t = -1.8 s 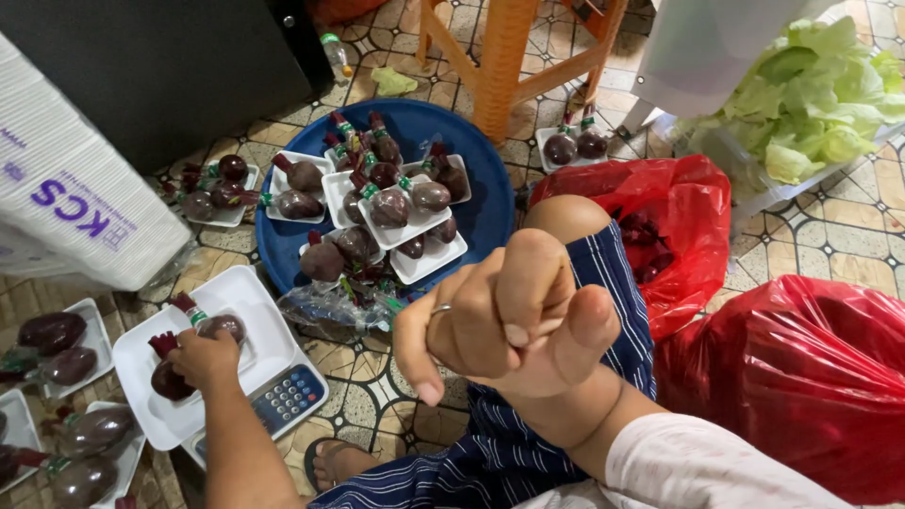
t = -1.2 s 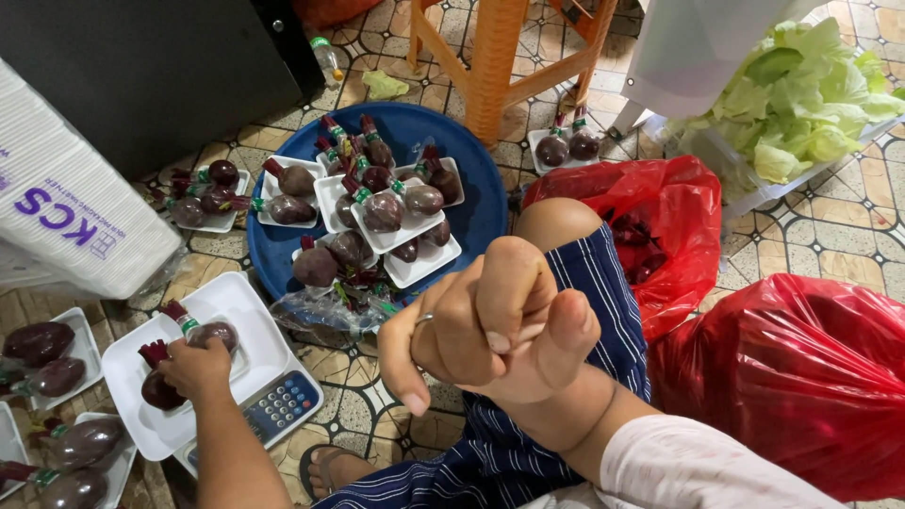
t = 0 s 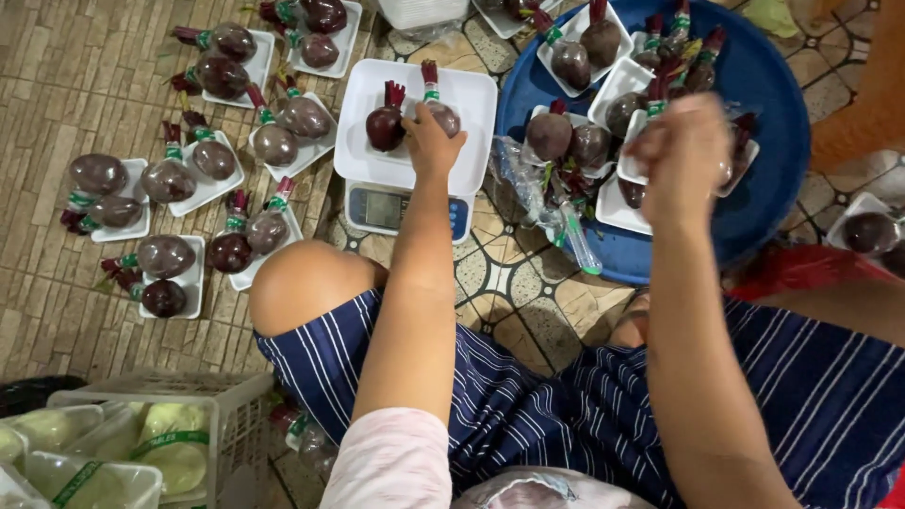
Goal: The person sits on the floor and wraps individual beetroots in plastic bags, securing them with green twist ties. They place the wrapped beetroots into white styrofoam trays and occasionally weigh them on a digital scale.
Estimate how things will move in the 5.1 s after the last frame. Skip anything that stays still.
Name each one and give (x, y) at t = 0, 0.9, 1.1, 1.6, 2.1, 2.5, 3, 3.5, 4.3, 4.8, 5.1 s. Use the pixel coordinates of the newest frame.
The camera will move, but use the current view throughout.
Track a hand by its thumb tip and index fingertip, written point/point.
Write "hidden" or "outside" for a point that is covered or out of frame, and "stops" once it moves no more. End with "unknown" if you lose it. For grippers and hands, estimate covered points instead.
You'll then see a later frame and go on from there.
plastic-wrapped beetroot with long stems: (441, 120) (494, 116) (500, 98) (523, 106) (538, 124) (547, 135) (556, 138) (565, 139) (581, 150) (571, 137) (546, 137)
green tape tie: (431, 95) (501, 59) (502, 33) (522, 42) (544, 48) (555, 67) (571, 72) (579, 71) (600, 72) (595, 61) (553, 63)
green and clear utility knife: (578, 238) (571, 239) (581, 220) (634, 121) (610, 124) (613, 127) (616, 132) (624, 131) (729, 167) (710, 203) (692, 205)
left hand: (464, 131)/(420, 103) (455, 103)/(496, 98) (456, 88)/(499, 88) (491, 91)/(546, 67) (499, 86)/(565, 99) (511, 108)/(564, 94) (538, 118)/(558, 92) (547, 120)/(559, 91) (579, 124)/(592, 109) (575, 112)/(568, 94) (488, 108)/(575, 105)
right hand: (671, 113)/(669, 122) (578, 187)/(589, 173) (599, 112)/(596, 88) (639, 125)/(614, 79) (613, 144)/(592, 78) (605, 138)/(594, 73) (604, 142)/(605, 68) (605, 140)/(613, 60) (629, 119)/(619, 65) (640, 103)/(610, 63) (673, 85)/(659, 37)

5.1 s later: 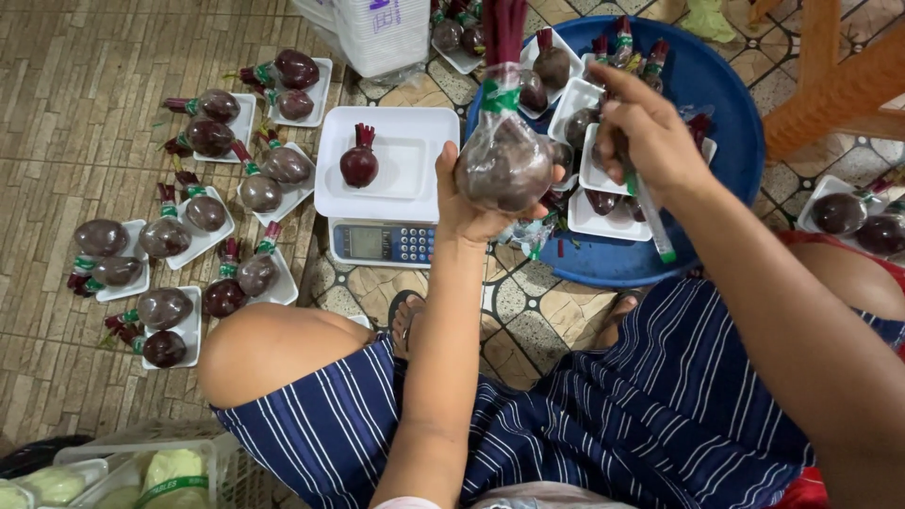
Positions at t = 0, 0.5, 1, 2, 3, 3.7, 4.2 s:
plastic-wrapped beetroot with long stems: (503, 165) (524, 140) (525, 129) (566, 175) (575, 159) (571, 161) (573, 176)
green tape tie: (499, 99) (532, 59) (575, 79) (598, 111) (601, 94) (600, 105) (588, 112)
green and clear utility knife: (649, 212) (594, 232) (560, 244) (587, 250) stops
left hand: (446, 145)/(527, 133) (469, 124)/(524, 98) (562, 153)/(504, 88) (536, 192)/(570, 125) (610, 191)/(564, 118) (612, 188)/(567, 130) (622, 204)/(558, 137)
right hand: (611, 105)/(593, 65) (528, 218)/(521, 202) (528, 161)/(528, 149) (632, 94)/(595, 72) (627, 99)/(635, 92) (621, 106)/(623, 104) (594, 122)/(615, 121)

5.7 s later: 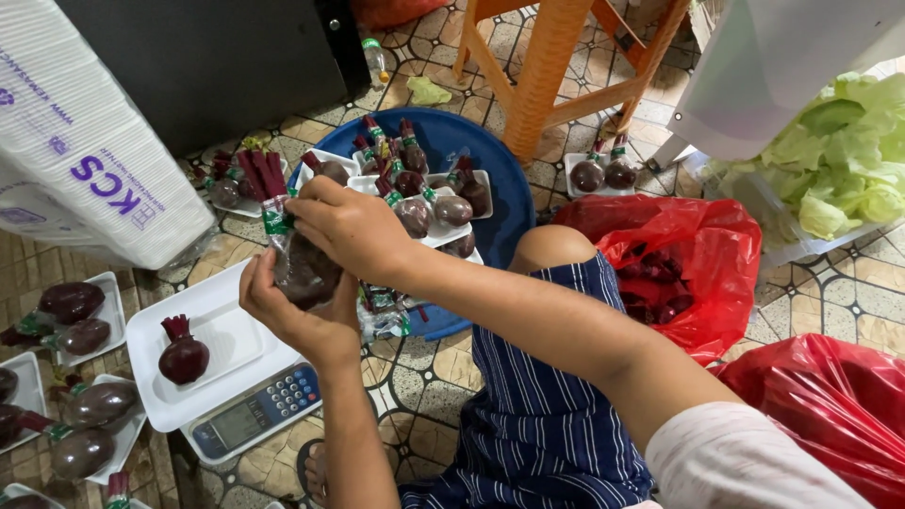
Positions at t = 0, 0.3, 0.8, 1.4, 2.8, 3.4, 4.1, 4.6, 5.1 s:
plastic-wrapped beetroot with long stems: (304, 269) (306, 269) (313, 274) (301, 272) (294, 263) (318, 280) (319, 276) (298, 278) (302, 290)
green tape tie: (277, 221) (276, 221) (285, 225) (271, 226) (267, 214) (280, 250) (287, 260) (273, 249) (277, 267)
left hand: (354, 250)/(269, 250) (352, 247)/(267, 249) (356, 263)/(277, 255) (342, 253)/(264, 257) (274, 284)/(239, 252) (274, 272)/(254, 266) (275, 278)/(271, 285) (356, 290)/(282, 251) (374, 285)/(271, 265)
right hand: (296, 214)/(294, 207) (289, 216)/(297, 216) (302, 214)/(307, 216) (283, 217)/(287, 221) (295, 279)/(280, 216) (320, 315)/(302, 247) (318, 312)/(300, 248) (307, 261)/(301, 235) (290, 255)/(295, 241)

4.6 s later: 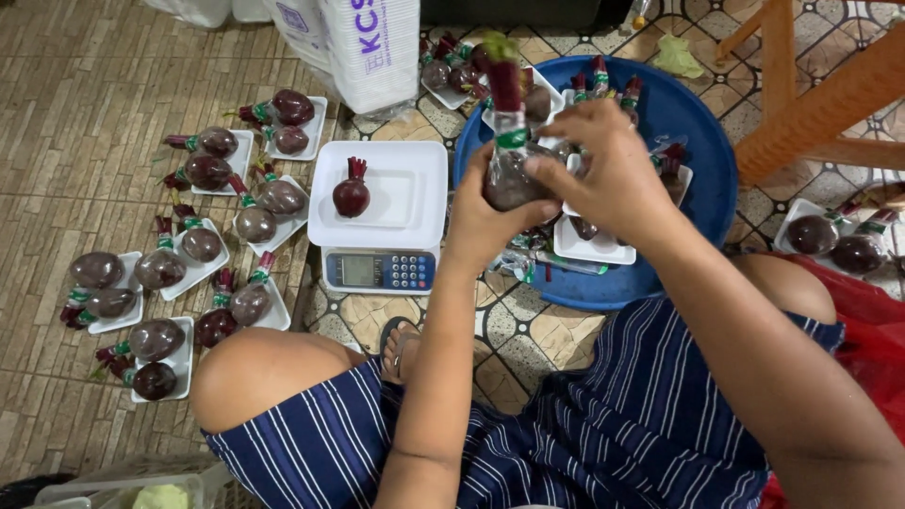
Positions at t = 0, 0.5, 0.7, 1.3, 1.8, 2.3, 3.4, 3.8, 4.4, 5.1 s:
plastic-wrapped beetroot with long stems: (515, 177) (508, 189) (504, 192) (513, 198) (572, 234) (542, 197) (521, 239) (499, 217) (514, 212) (537, 250)
green tape tie: (511, 139) (501, 157) (500, 160) (509, 159) (564, 175) (549, 139) (595, 200) (573, 191) (616, 129) (686, 97)
left hand: (562, 214)/(509, 146) (562, 221)/(491, 153) (568, 221)/(501, 156) (559, 214)/(510, 159) (553, 266)/(562, 166) (514, 202)/(535, 154) (503, 220)/(547, 214) (459, 192)/(533, 194) (499, 195)/(534, 187) (526, 247)/(562, 226)
right hand: (535, 165)/(541, 139) (525, 152)/(533, 142) (520, 154)/(525, 144) (533, 156)/(532, 139) (598, 101)/(600, 102) (568, 137)/(573, 137) (602, 191)/(588, 194) (624, 193)/(609, 189) (669, 95)/(672, 87) (784, 26)/(802, 16)

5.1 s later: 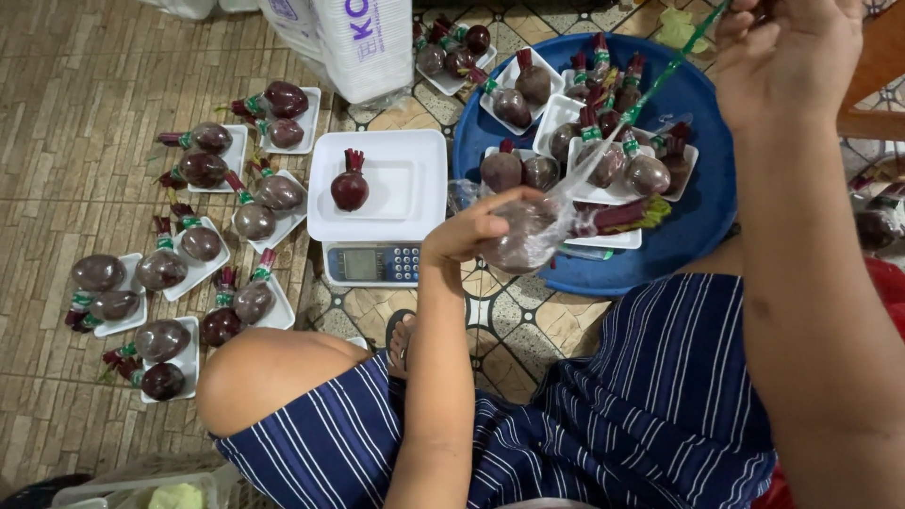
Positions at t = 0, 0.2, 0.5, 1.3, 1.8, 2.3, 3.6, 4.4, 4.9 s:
plastic-wrapped beetroot with long stems: (522, 233) (522, 232) (522, 234) (460, 221) (458, 188) (465, 184) (493, 122) (470, 162) (469, 172)
left hand: (510, 231)/(548, 208) (512, 234)/(550, 209) (510, 243)/(548, 212) (448, 239)/(485, 188) (445, 214)/(440, 153) (450, 203)/(441, 148) (483, 181)/(470, 178) (425, 146)/(412, 133) (412, 138)/(412, 134)

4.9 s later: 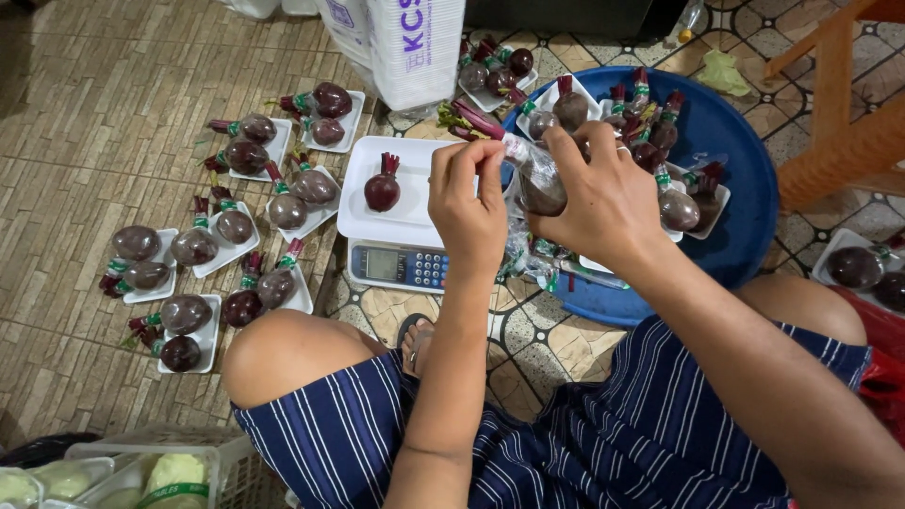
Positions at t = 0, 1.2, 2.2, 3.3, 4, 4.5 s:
plastic-wrapped beetroot with long stems: (543, 184) (544, 168) (533, 192) (575, 195) (571, 186) (571, 186)
left hand: (499, 146)/(499, 142) (568, 239)/(532, 118) (540, 204)/(546, 156) (564, 212)/(570, 167) (598, 222)/(557, 150) (606, 210)/(554, 150)
right hand: (523, 214)/(554, 136) (549, 194)/(567, 122) (593, 138)/(586, 141) (662, 106)/(640, 77) (595, 151)/(603, 141) (593, 144)/(596, 151)

